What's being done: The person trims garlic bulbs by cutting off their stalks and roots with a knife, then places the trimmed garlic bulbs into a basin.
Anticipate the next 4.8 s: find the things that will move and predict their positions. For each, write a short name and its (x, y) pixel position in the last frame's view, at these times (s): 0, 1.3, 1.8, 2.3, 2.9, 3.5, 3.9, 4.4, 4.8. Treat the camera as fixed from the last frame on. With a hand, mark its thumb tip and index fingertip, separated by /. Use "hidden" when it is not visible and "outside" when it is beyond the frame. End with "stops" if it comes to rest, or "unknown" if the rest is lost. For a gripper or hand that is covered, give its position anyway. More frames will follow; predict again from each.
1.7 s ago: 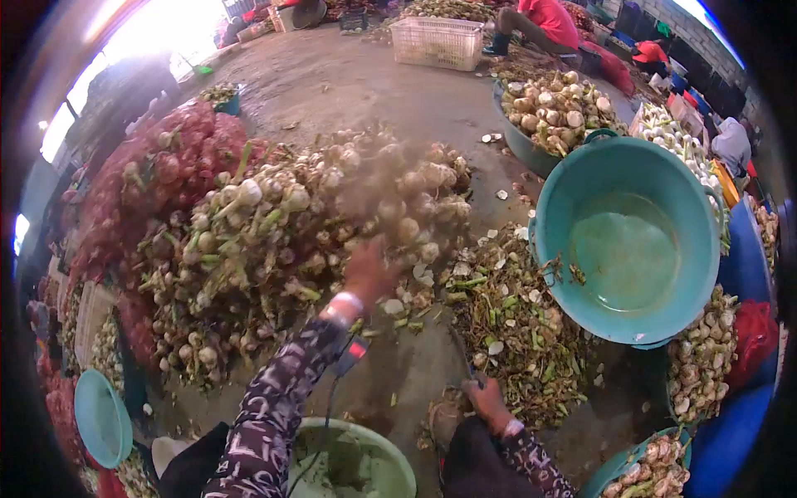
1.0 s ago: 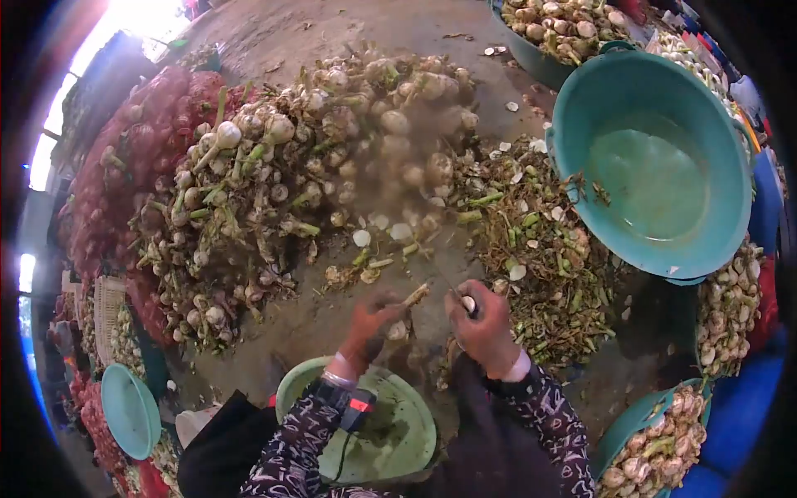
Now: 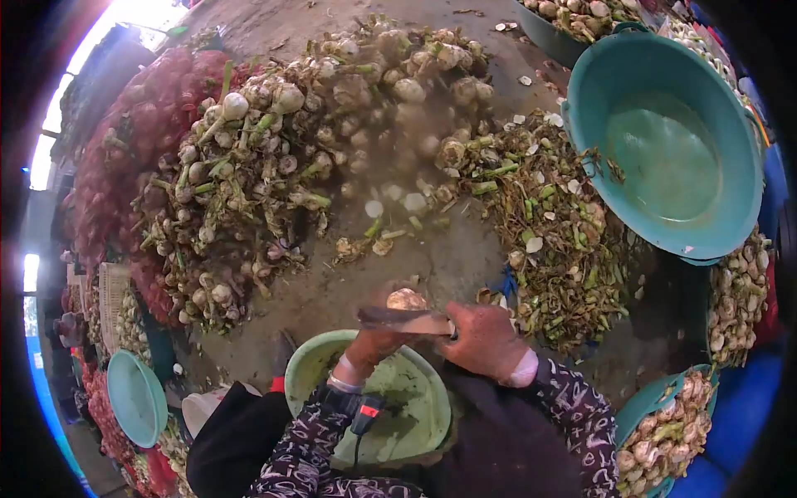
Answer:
knife: (406, 321) (508, 260) (464, 279) (461, 259) (433, 309) (513, 282) (517, 281) (441, 300) (511, 295)
garlic bulb: hidden (445, 243) (425, 296) (452, 300) (425, 289) (405, 399) hidden hidden hidden
garlic bulb: hidden hidden hidden hidden hidden hidden (465, 171) (436, 283) (440, 293)
left hand: (425, 327)/(422, 299) (447, 221)/(458, 222) (434, 291)/(431, 280) (458, 330)/(446, 270) (448, 317)/(428, 276) (422, 341)/(444, 298) (473, 173)/(457, 165) (448, 312)/(441, 271) (451, 313)/(448, 281)
right hand: (436, 338)/(447, 318) (508, 288)/(511, 285) (462, 295)/(474, 285) (472, 284)/(452, 279) (460, 331)/(471, 309) (515, 300)/(524, 297) (515, 305)/(521, 300) (470, 317)/(482, 304) (504, 296)/(514, 295)

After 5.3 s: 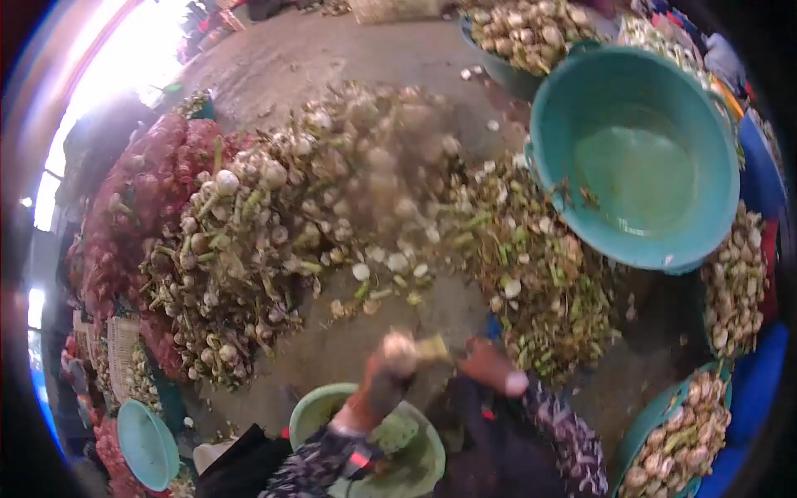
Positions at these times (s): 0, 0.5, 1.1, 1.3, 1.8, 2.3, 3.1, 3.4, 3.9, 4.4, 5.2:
knife: (458, 357) (473, 341) (423, 346) (404, 358) (493, 329) (477, 328) (465, 340) (468, 338) (461, 330) (430, 299) (452, 338)
garlic bulb: hidden hidden (407, 339) (401, 341) (406, 355) (389, 338) hidden hidden hidden hidden hidden
garlic bulb: hidden hidden hidden hidden hidden hidden hidden (401, 244) (428, 320) (409, 332) (411, 330)
left hand: (399, 346)/(405, 346) (407, 210)/(414, 186) (420, 364)/(418, 323) (417, 366)/(405, 325) (419, 367)/(412, 342) (368, 326)/(384, 319) (405, 247)/(396, 225) (409, 252)/(387, 230) (422, 329)/(433, 326) (390, 322)/(413, 312) (413, 342)/(405, 315)
right hand: (454, 355)/(458, 342) (481, 367)/(492, 356) (442, 364)/(457, 353) (434, 375)/(448, 356) (492, 332)/(502, 326) (451, 335)/(459, 323) (472, 366)/(478, 356) (474, 363)/(478, 354) (459, 336)/(465, 325) (460, 314)/(461, 309) (453, 355)/(456, 342)

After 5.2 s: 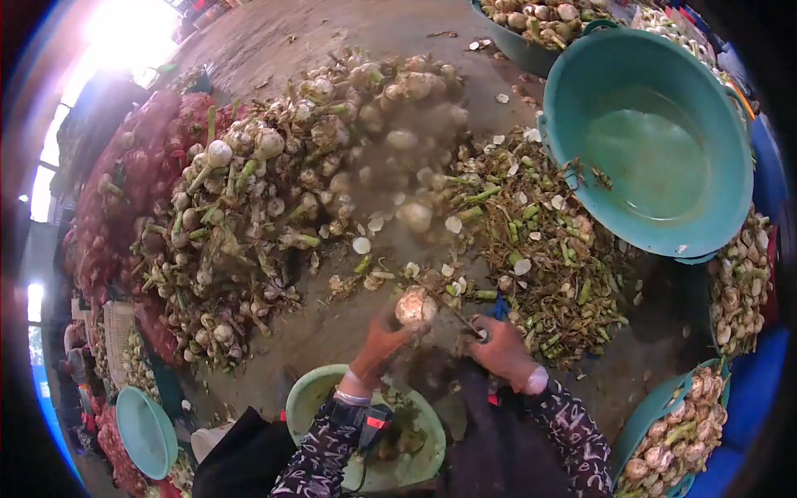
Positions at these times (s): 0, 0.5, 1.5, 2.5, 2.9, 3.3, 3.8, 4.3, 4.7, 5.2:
knife: (461, 319) (413, 341) (494, 284) (441, 331) (417, 340) (515, 318) (501, 326) (474, 307) (471, 296) (413, 324)
garlic bulb: (416, 309) (406, 325) (418, 433) hidden hidden hidden hidden hidden hidden hidden
garlic bulb: (415, 217) (415, 217) (427, 286) (418, 308) (411, 320) (409, 386) (414, 418) (418, 447) hidden hidden
left hand: (420, 323)/(410, 293) (420, 351)/(410, 320) (429, 276)/(434, 263) (421, 337)/(418, 308) (425, 338)/(415, 307) (405, 423)/(422, 378) (454, 192)/(441, 164) (425, 311)/(425, 299) (413, 309)/(419, 302) (432, 330)/(428, 309)
right hand: (462, 338)/(465, 323) (443, 356)/(452, 337) (494, 308)/(495, 302) (465, 347)/(477, 335) (449, 353)/(457, 331) (514, 316)/(526, 314) (510, 350)/(518, 344) (467, 316)/(477, 306) (475, 317)/(479, 306) (440, 342)/(451, 323)

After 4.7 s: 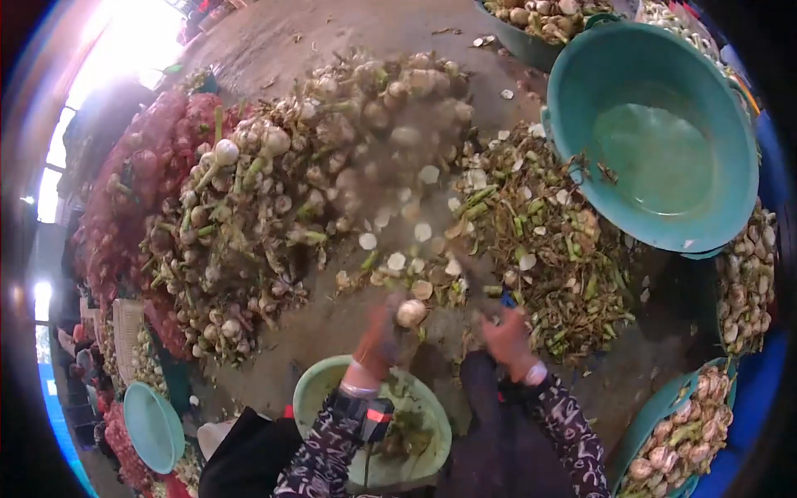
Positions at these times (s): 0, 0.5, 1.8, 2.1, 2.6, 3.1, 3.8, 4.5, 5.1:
knife: (474, 290) (416, 317) (459, 313) (435, 295) (408, 312) (401, 344) (458, 290) (445, 322) (371, 328)
garlic bulb: (411, 312) (420, 298) hidden hidden hidden hidden hidden hidden hidden
garlic bulb: hidden hidden (374, 282) (381, 296) (390, 312) (398, 326) (376, 322) hidden hidden
left hand: (416, 302)/(423, 296) (436, 324)/(433, 303) (380, 290)/(377, 277) (389, 311)/(386, 283) (404, 318)/(400, 292) (418, 347)/(409, 312) (359, 320)/(378, 311) (320, 287)/(317, 268) (379, 327)/(373, 295)
right hand: (478, 311)/(482, 301) (443, 336)/(454, 317) (465, 337)/(472, 324) (442, 321)/(447, 306) (429, 330)/(443, 322) (430, 355)/(444, 337) (468, 318)/(474, 310) (455, 344)/(465, 337) (397, 342)/(410, 326)

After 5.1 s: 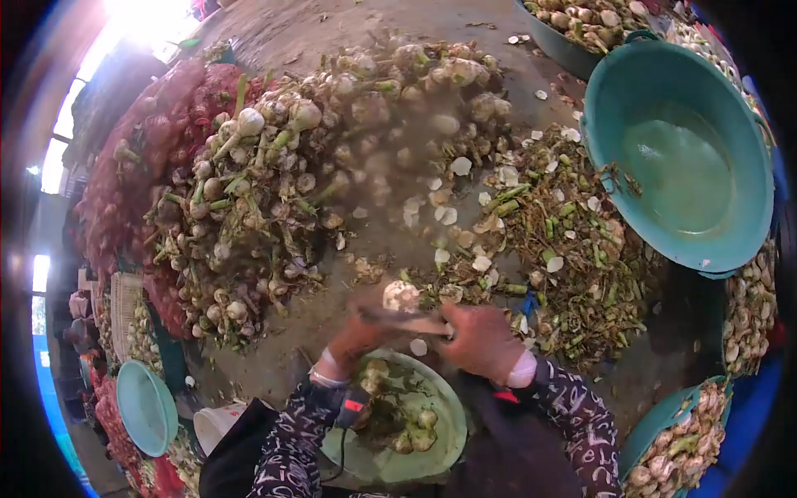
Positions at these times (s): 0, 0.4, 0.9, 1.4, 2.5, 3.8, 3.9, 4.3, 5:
knife: (406, 321) (430, 325) (489, 293) (474, 336) (429, 318) (493, 301) (488, 291) (452, 299) (460, 290)
garlic bulb: (401, 298) (417, 309) (403, 305) (416, 340) hidden hidden hidden hidden hidden
garlic bulb: hidden hidden hidden hidden (414, 297) (383, 299) (377, 303) (383, 307) (398, 435)
garlic bulb: hidden hidden hidden hidden (359, 248) (359, 248) (359, 248) (359, 248) (387, 253)
left hand: (412, 321)/(405, 286) (427, 332)/(421, 311) (426, 320)/(409, 294) (410, 350)/(431, 333) (430, 321)/(421, 277) (388, 322)/(402, 291) (349, 313)/(388, 292) (359, 311)/(391, 291) (399, 262)/(383, 241)
right hand: (433, 339)/(447, 322) (455, 335)/(465, 318) (497, 317)/(505, 312) (477, 339)/(484, 328) (456, 335)/(473, 322) (497, 324)/(501, 313) (492, 319)/(497, 307) (457, 323)/(459, 304) (470, 319)/(478, 308)

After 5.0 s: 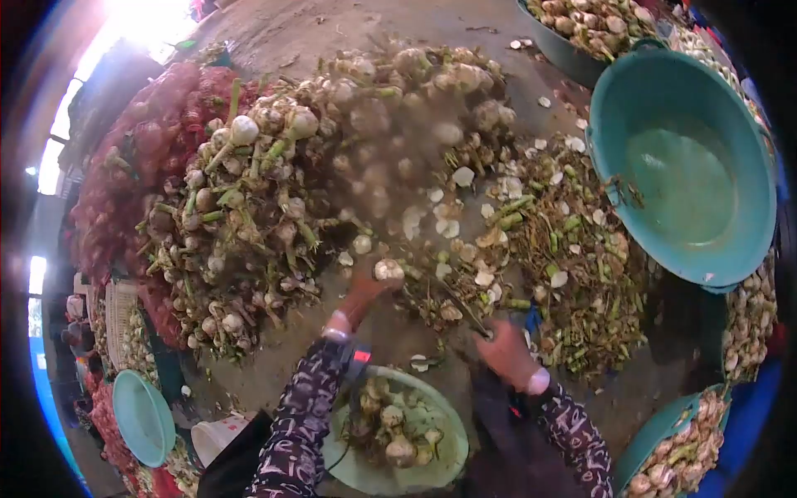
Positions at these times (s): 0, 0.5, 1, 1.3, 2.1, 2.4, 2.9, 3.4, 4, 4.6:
knife: (463, 308) (437, 343) (489, 303) (465, 336) (479, 322) (476, 324) (474, 321) (500, 329) (422, 342) (508, 285)
garlic bulb: (389, 270) (429, 331) (407, 338) (416, 350) hidden hidden hidden hidden hidden hidden
small garlic bulb: (362, 244) (362, 244) (362, 244) (362, 244) (396, 289) (337, 343) hidden hidden hidden hidden
garlic bulb: hidden hidden hidden hidden hidden hidden hidden (351, 221) (409, 328) (409, 324)
left hand: (400, 279)/(383, 256) (442, 356)/(430, 330) (393, 325)/(401, 314) (413, 343)/(415, 329) (391, 286)/(402, 280) (348, 347)/(345, 331) (216, 359)/(207, 358) (361, 231)/(355, 238) (423, 351)/(421, 329) (406, 315)/(416, 317)
right hand: (474, 338)/(482, 326) (463, 352)/(471, 337) (497, 332)/(502, 323) (463, 340)/(467, 324) (486, 350)/(495, 348) (484, 349)/(488, 341) (480, 352)/(484, 341) (504, 358)/(513, 351) (453, 349)/(462, 335) (501, 315)/(501, 301)

